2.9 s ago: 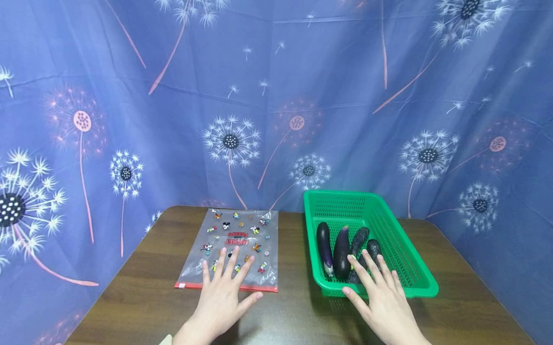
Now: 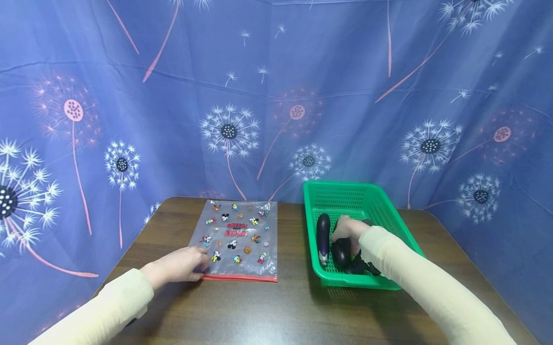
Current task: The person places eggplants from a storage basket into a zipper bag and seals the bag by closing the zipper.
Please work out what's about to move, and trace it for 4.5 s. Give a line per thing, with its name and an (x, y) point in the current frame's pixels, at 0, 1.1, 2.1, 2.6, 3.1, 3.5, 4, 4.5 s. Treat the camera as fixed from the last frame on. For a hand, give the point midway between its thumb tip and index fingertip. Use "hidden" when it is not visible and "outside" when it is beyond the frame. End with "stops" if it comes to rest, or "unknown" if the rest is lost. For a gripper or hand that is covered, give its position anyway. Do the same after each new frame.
plump glossy purple eggplant: (341, 245) (349, 231) (333, 221) (328, 221) (312, 230) (291, 240) (276, 257) (262, 270)
left hand: (203, 277) (207, 265) (210, 261) (213, 258) (216, 256) stops
right hand: (346, 230) (352, 219) (334, 208) (327, 210) (311, 220) (292, 233) (274, 249) (261, 268)

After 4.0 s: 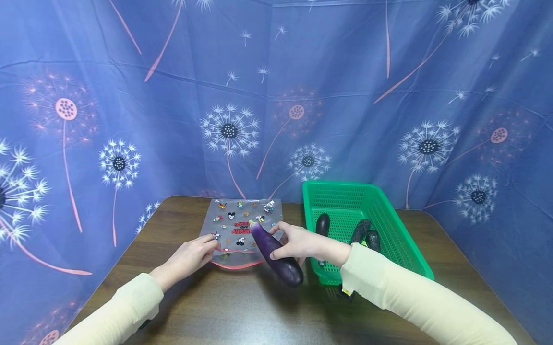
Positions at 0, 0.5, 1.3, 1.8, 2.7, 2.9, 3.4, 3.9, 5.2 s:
plump glossy purple eggplant: (276, 256) (262, 269) (257, 282) (252, 280) (252, 278) (253, 278) (252, 278) (250, 275) (244, 264)
right hand: (275, 248) (262, 267) (254, 281) (251, 278) (255, 283) (258, 288) (260, 296) (259, 293) (251, 279)

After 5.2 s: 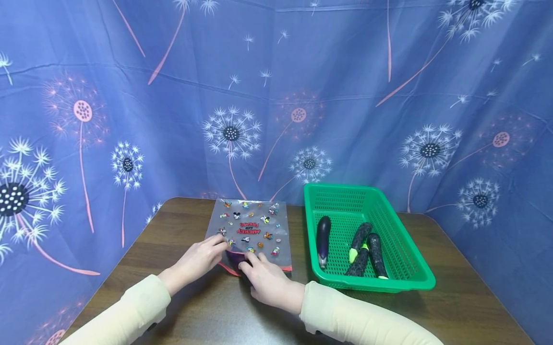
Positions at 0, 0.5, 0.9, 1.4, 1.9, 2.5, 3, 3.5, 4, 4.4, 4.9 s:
plump glossy purple eggplant: (245, 266) (244, 264) (243, 263) (243, 263) (242, 260) (239, 256) stops
right hand: (252, 281) (252, 281) (257, 284) (258, 283) (258, 280) (252, 275) (248, 272) (248, 271) (248, 271) (255, 273) (253, 272)

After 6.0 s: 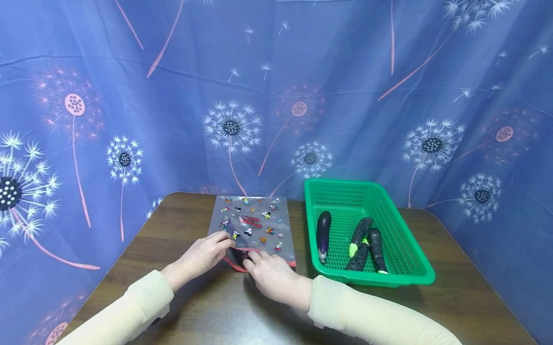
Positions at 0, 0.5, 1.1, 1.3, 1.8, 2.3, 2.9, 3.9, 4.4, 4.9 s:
dark eggplant with bright green stem: (360, 231) (360, 231) (360, 231) (360, 231) (360, 231) (360, 231) (360, 231) (356, 231) (354, 227) (353, 219)
right hand: (257, 272) (274, 260) (307, 229) (314, 225) (333, 224) (347, 224) (360, 230) (366, 239) (364, 233) (362, 226)

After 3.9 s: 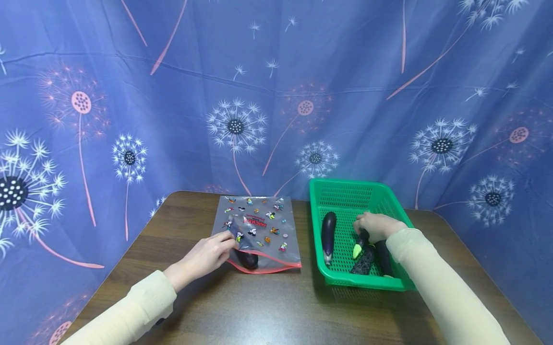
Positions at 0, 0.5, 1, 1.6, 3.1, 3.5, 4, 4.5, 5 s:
dark eggplant with bright green stem: (364, 236) (362, 233) (362, 224) (358, 217) (325, 213) (311, 221) (292, 232) (277, 247) (272, 260)
right hand: (372, 241) (370, 236) (369, 228) (366, 219) (335, 213) (319, 219) (301, 231) (285, 246) (276, 260)

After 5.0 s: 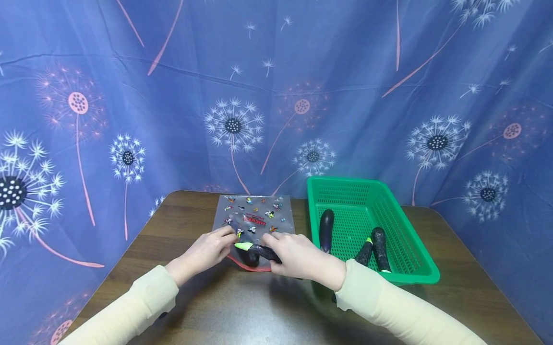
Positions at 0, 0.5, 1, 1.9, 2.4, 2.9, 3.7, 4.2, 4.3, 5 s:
dark eggplant with bright green stem: (268, 253) (266, 263) (264, 265) (257, 269) (257, 269) (258, 269) (258, 269) (259, 270) (259, 270) (255, 262)
right hand: (274, 257) (272, 267) (269, 269) (260, 272) (261, 272) (264, 280) (270, 290) (272, 289) (272, 288) (267, 278)

